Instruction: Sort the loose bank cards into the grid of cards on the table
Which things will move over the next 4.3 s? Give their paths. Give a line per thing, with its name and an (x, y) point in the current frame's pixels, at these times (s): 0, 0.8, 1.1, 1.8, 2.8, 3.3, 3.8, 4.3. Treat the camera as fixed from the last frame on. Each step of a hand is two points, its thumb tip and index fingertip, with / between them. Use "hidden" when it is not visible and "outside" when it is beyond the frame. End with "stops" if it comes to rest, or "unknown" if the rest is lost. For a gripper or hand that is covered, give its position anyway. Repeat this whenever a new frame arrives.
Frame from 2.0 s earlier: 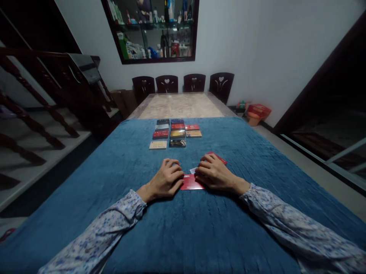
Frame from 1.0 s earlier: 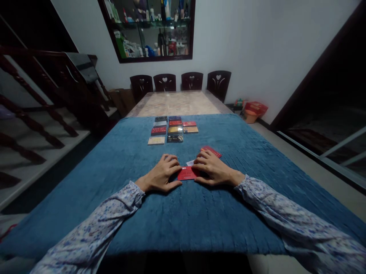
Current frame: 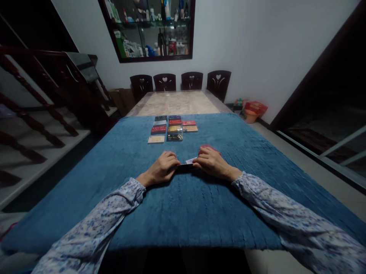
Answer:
red bank card with emblem: (185, 165) (185, 161) (186, 160) (183, 156) (176, 152) stops
left hand: (177, 166)/(180, 167) (176, 162)/(182, 158) (176, 162)/(181, 158) (175, 160)/(180, 158) (169, 153)/(172, 152) (165, 155)/(169, 150) stops
right hand: (193, 164)/(192, 164) (196, 161)/(189, 156) (195, 161)/(190, 155) (192, 155)/(190, 155) (173, 150)/(172, 148) (181, 153)/(174, 149) (183, 151)/(180, 149) (184, 155)/(180, 147)

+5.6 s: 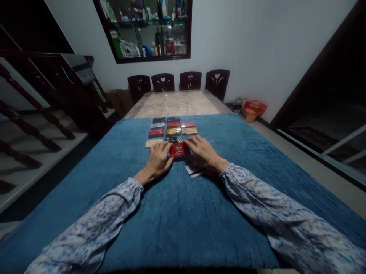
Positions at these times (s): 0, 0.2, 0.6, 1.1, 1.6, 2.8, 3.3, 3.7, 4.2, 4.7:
red bank card with emblem: (179, 150) (182, 144) (187, 132) (189, 124) stops
left hand: (172, 157)/(173, 145) (174, 153)/(176, 140) (180, 142)/(182, 131) (182, 132)/(184, 127) (183, 127)/(185, 125) (181, 129)/(183, 129) (181, 127)/(184, 127) (184, 127)/(186, 125) (184, 131)/(188, 127) (191, 141)/(198, 135)
right hand: (188, 153)/(182, 142) (191, 149)/(186, 139) (195, 140)/(189, 132) (196, 130)/(195, 127) (195, 126)/(194, 124) (195, 128)/(192, 127) (194, 128)/(193, 126) (197, 126)/(194, 122) (205, 126)/(202, 128) (208, 136)/(205, 137)

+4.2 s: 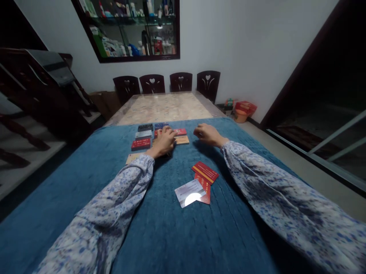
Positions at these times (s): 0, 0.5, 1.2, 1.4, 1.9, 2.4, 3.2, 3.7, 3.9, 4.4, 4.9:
red bank card with yellow stripe: (205, 172) (205, 172) (204, 173) (203, 172) (203, 172) (202, 172) (202, 167) (201, 166) stops
left hand: (174, 140)/(178, 136) (182, 153)/(190, 146) (192, 170)/(202, 166) (188, 173)/(205, 168) (190, 173)/(201, 170) (190, 173)/(196, 172) (191, 164)/(193, 169) (189, 163)/(196, 163) (188, 163)/(198, 160) (187, 164)/(195, 162) (188, 166)/(195, 159)
right hand: (198, 134)/(194, 136) (201, 147)/(198, 146) (206, 173)/(207, 168) (205, 180)/(207, 171) (207, 179)/(206, 172) (211, 177)/(205, 173) (213, 166)/(207, 167) (212, 164)/(205, 162) (211, 164)/(205, 161) (210, 168)/(203, 160) (210, 168)/(201, 157)

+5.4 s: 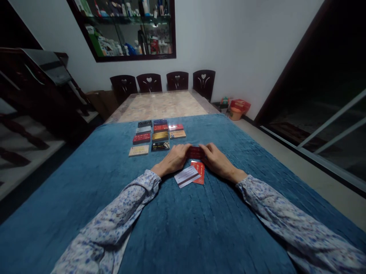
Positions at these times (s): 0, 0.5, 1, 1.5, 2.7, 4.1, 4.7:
red bank card with yellow stripe: (196, 152) (195, 152) (192, 150) (175, 145) (139, 138) stops
left hand: (186, 156)/(192, 148) (186, 155)/(192, 147) (182, 153)/(188, 143) (166, 151)/(171, 140) (137, 145)/(140, 138) (135, 146)/(141, 142) (135, 146)/(139, 144)
right hand: (203, 157)/(196, 146) (203, 156)/(197, 144) (200, 155)/(195, 143) (183, 151)/(179, 140) (151, 141)/(150, 137) (152, 142)/(147, 139) (152, 142)/(147, 139)

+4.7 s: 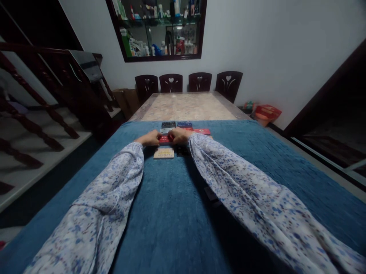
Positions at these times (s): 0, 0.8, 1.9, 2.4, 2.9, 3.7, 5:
white bank card with magnetic stripe: (213, 196) (213, 196) (213, 196) (219, 191) (219, 191) (216, 184) (214, 176)
left hand: (157, 145)/(161, 143) (160, 138)/(162, 135) (199, 174)/(201, 172) (210, 192)/(209, 184) (213, 202)/(210, 191) (206, 184)/(209, 181) (199, 181)/(207, 169)
right hand: (175, 143)/(169, 140) (179, 133)/(177, 132) (220, 165)/(220, 167) (225, 181)/(221, 179) (225, 197)/(220, 186) (225, 180)/(217, 178) (223, 178)/(215, 167)

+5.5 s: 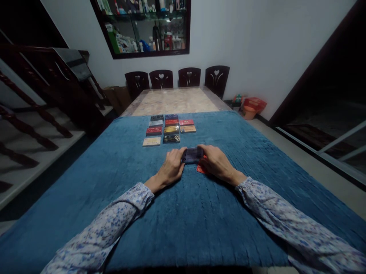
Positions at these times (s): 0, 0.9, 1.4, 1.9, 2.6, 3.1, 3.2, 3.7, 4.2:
white bank card with magnetic stripe: (193, 155) (181, 146) (167, 132) (159, 125) stops
left hand: (182, 162)/(187, 149) (172, 153)/(176, 140) (159, 139)/(162, 128) (152, 130)/(156, 121) (153, 127)/(155, 121) (152, 129)/(155, 124) stops
right hand: (202, 158)/(196, 148) (189, 150)/(185, 141) (174, 136)/(170, 129) (166, 129)/(164, 124) (165, 125)/(163, 121) (163, 127)/(163, 124) stops

